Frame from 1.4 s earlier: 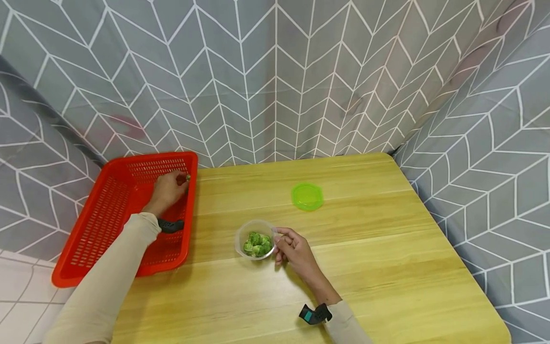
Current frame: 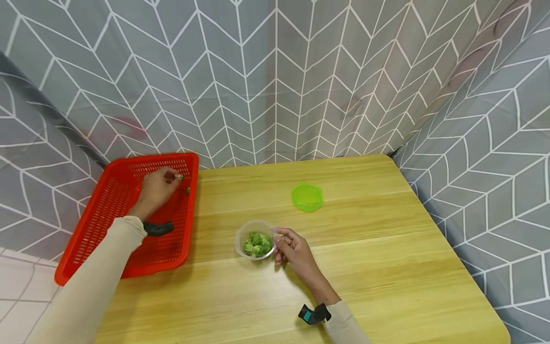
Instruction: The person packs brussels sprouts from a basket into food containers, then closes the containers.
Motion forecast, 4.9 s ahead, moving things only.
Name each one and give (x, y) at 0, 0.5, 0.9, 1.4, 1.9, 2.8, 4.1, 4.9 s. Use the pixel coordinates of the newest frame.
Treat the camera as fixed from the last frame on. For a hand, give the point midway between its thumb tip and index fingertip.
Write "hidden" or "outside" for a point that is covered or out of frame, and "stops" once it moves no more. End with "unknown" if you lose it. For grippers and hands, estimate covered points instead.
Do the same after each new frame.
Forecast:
round brussels sprout: (180, 178) (177, 165) (205, 179) (233, 199) (257, 219) (268, 236) (263, 232) (263, 232)
left hand: (173, 177) (170, 165) (200, 180) (229, 202) (255, 223) (266, 241) (222, 200) (176, 181)

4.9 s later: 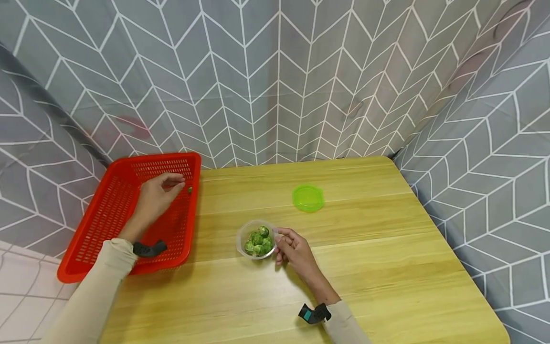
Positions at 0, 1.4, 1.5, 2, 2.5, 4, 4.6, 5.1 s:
small brussels sprout: (190, 190) hidden hidden (186, 187) (178, 186) (248, 224) (269, 236) (271, 239)
left hand: (179, 181) (188, 189) (187, 189) (183, 188) (176, 187) (247, 228) (269, 241) (270, 242)

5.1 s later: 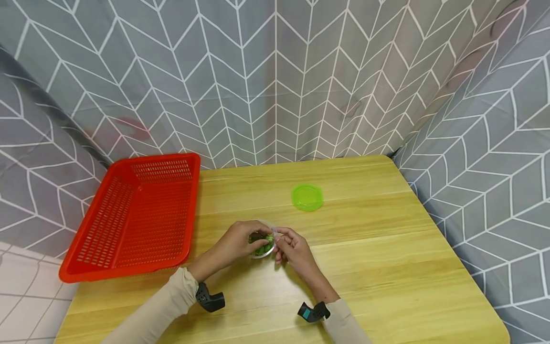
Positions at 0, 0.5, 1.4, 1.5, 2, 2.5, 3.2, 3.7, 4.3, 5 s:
green plastic lid: (307, 198) (307, 198) (307, 198) (307, 198) (308, 197) (306, 199) (295, 197) (276, 210) (255, 234) (253, 236)
left hand: (269, 241) (272, 228) (289, 195) (290, 194) (290, 201) (290, 201) (280, 194) (259, 207) (236, 232) (236, 234)
right hand: (272, 236) (272, 236) (302, 216) (311, 208) (324, 195) (320, 196) (311, 197) (292, 209) (272, 230) (269, 232)

